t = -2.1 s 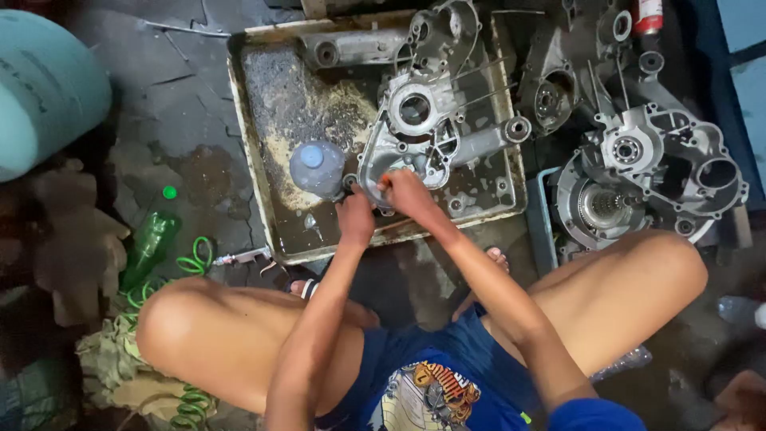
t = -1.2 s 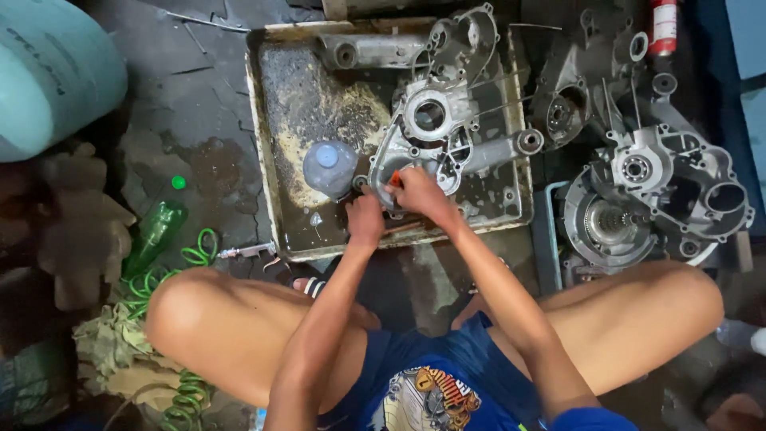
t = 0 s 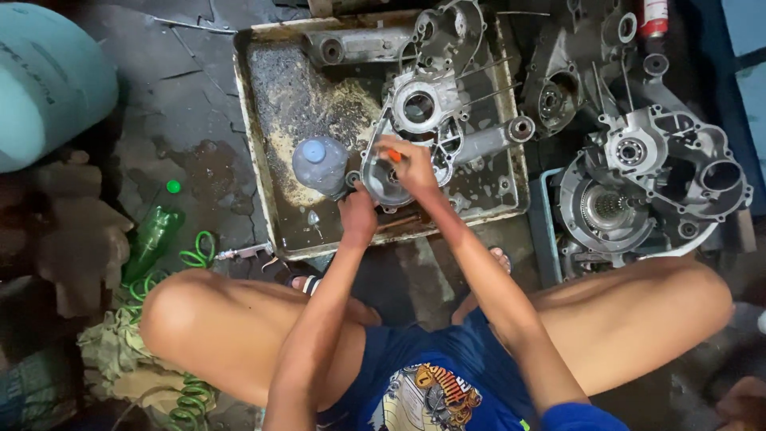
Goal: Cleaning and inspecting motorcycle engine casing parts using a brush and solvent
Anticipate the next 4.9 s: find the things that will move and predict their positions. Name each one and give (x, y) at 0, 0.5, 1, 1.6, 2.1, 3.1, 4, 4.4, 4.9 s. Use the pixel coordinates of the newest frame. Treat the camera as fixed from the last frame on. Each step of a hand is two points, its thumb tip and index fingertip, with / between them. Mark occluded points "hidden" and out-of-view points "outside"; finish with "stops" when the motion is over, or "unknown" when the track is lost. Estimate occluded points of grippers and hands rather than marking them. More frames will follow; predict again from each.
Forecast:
orange-handled paintbrush: (391, 154) (383, 168) (515, 204) (468, 216) (483, 206) (476, 137) (437, 108) (433, 100) (430, 103)
right hand: (376, 154)/(372, 143) (380, 165)/(369, 159) (519, 200)/(512, 195) (465, 211)/(463, 218) (485, 205)/(471, 214) (476, 134)/(470, 148) (429, 108)/(434, 118) (426, 104)/(429, 113) (423, 110)/(430, 116)

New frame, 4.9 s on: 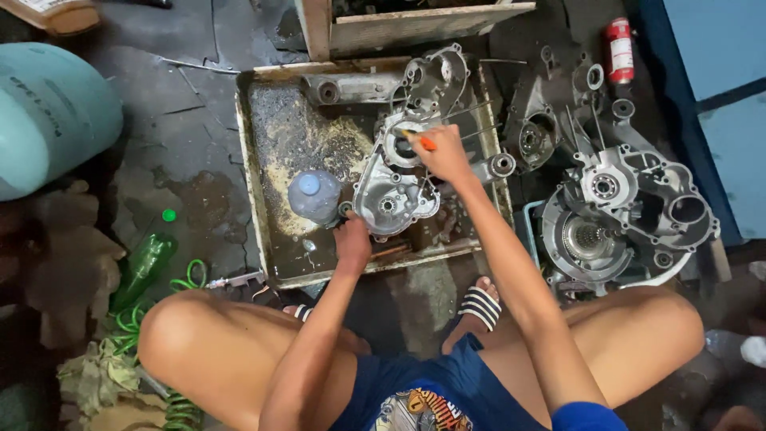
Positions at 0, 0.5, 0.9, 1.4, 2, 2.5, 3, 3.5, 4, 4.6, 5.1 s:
orange-handled paintbrush: (418, 140) (428, 141) (414, 145) (416, 155) (426, 144) (410, 156) (410, 154) (433, 148) (452, 147) (448, 150) (438, 150)
right hand: (411, 147)/(418, 152) (419, 148)/(433, 158) (410, 155)/(412, 154) (409, 158)/(416, 161) (416, 152)/(425, 153) (402, 158)/(409, 156) (404, 159)/(405, 154) (424, 146)/(431, 154) (444, 145)/(450, 154) (439, 150)/(449, 158) (430, 150)/(436, 153)

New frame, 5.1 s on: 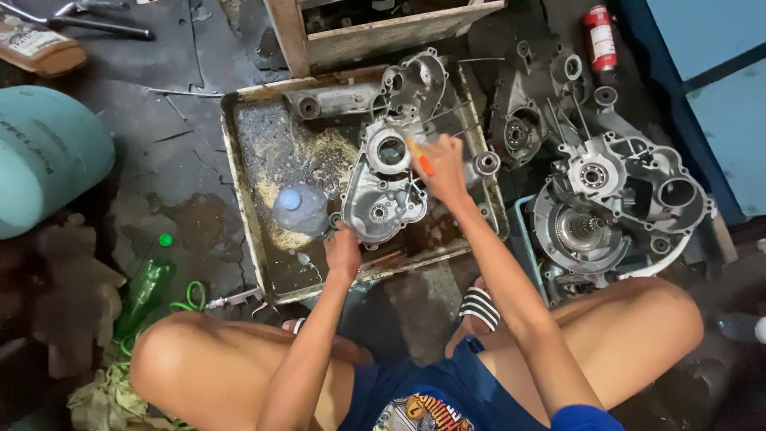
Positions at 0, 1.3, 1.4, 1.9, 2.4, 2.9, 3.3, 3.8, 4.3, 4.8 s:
orange-handled paintbrush: (419, 156) (409, 150) (406, 158) (401, 155) (407, 153) (405, 144) (395, 137) (388, 194) (370, 205) (371, 206)
right hand: (411, 156)/(418, 158) (399, 153)/(413, 160) (396, 164)/(415, 172) (391, 160)/(405, 167) (397, 157)/(415, 163) (396, 149)/(414, 147) (385, 145)/(405, 149) (381, 193)/(393, 189) (364, 208)/(373, 204) (366, 205)/(378, 207)

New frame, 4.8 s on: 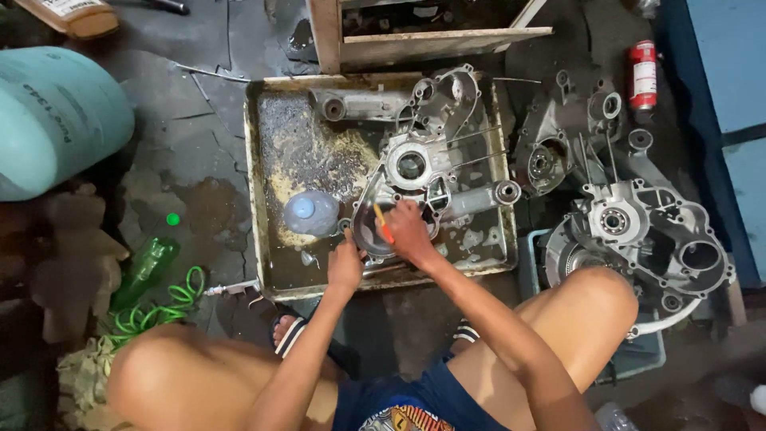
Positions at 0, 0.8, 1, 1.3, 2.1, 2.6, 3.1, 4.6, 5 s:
orange-handled paintbrush: (382, 223) (383, 239) (394, 235) (412, 282) (412, 284) (382, 232) (380, 219) (385, 230) (386, 228)
left hand: (364, 253)/(344, 231) (366, 252)/(346, 229) (366, 251)/(346, 229) (366, 250)/(348, 230) (363, 255)/(346, 236) (340, 247)/(335, 245) (347, 247)/(339, 241) (362, 250)/(346, 239) (362, 247)/(346, 237)
right hand: (377, 222)/(388, 225) (377, 244)/(391, 245) (387, 239)/(400, 243) (414, 294)/(423, 288) (410, 289)/(421, 289) (374, 237)/(388, 245) (365, 216)/(387, 237) (380, 236)/(397, 240) (379, 235)/(396, 237)

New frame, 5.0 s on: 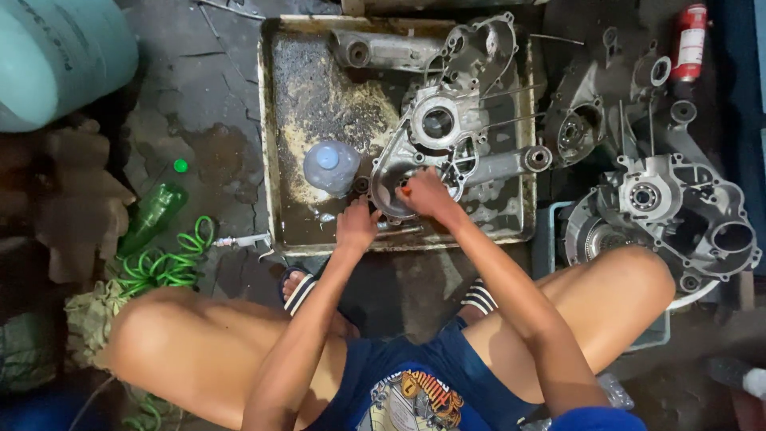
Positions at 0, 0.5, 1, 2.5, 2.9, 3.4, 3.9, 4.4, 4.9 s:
orange-handled paintbrush: (405, 190) (406, 190) (413, 189) (508, 231) (452, 232) (440, 167) (399, 186) (401, 182) (416, 172)
left hand: (379, 209)/(362, 197) (380, 209)/(363, 198) (384, 213)/(364, 199) (397, 214)/(359, 191) (408, 219)/(363, 186) stops
right hand: (398, 197)/(414, 201) (410, 188)/(413, 195) (410, 189)/(421, 192) (521, 242)/(516, 248) (442, 227)/(445, 245) (430, 170)/(447, 184) (400, 193)/(413, 190) (397, 188)/(414, 186) (411, 177)/(406, 168)

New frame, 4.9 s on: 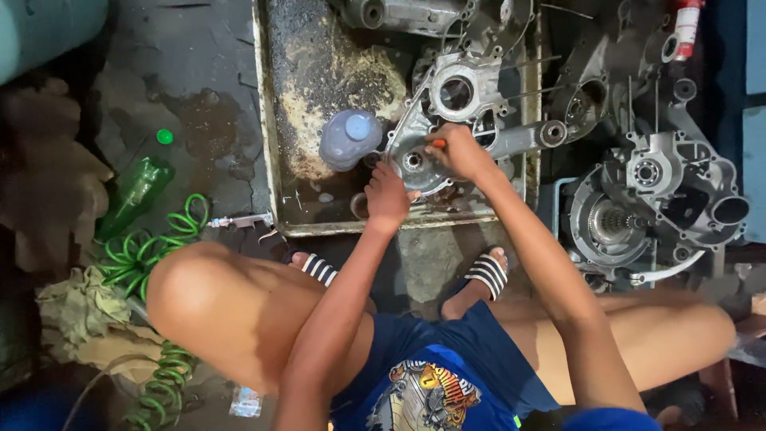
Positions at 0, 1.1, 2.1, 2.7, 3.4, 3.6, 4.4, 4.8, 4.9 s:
orange-handled paintbrush: (434, 145) (418, 146) (429, 149) (529, 172) (523, 202) (516, 165) (445, 140) stops
left hand: (421, 196)/(380, 165) (412, 200)/(380, 164) (392, 174)/(378, 162) (391, 174)/(377, 163) (390, 183)/(376, 165) (386, 175)/(376, 164) (393, 177)/(378, 162) (394, 184)/(379, 163) (390, 176)/(377, 162)
right hand: (429, 149)/(423, 140) (405, 161)/(412, 168) (423, 161)/(432, 164) (539, 164)/(524, 165) (527, 193)/(518, 191) (521, 161)/(510, 159) (445, 153)/(448, 152) (451, 149)/(444, 146) (455, 147)/(444, 145)

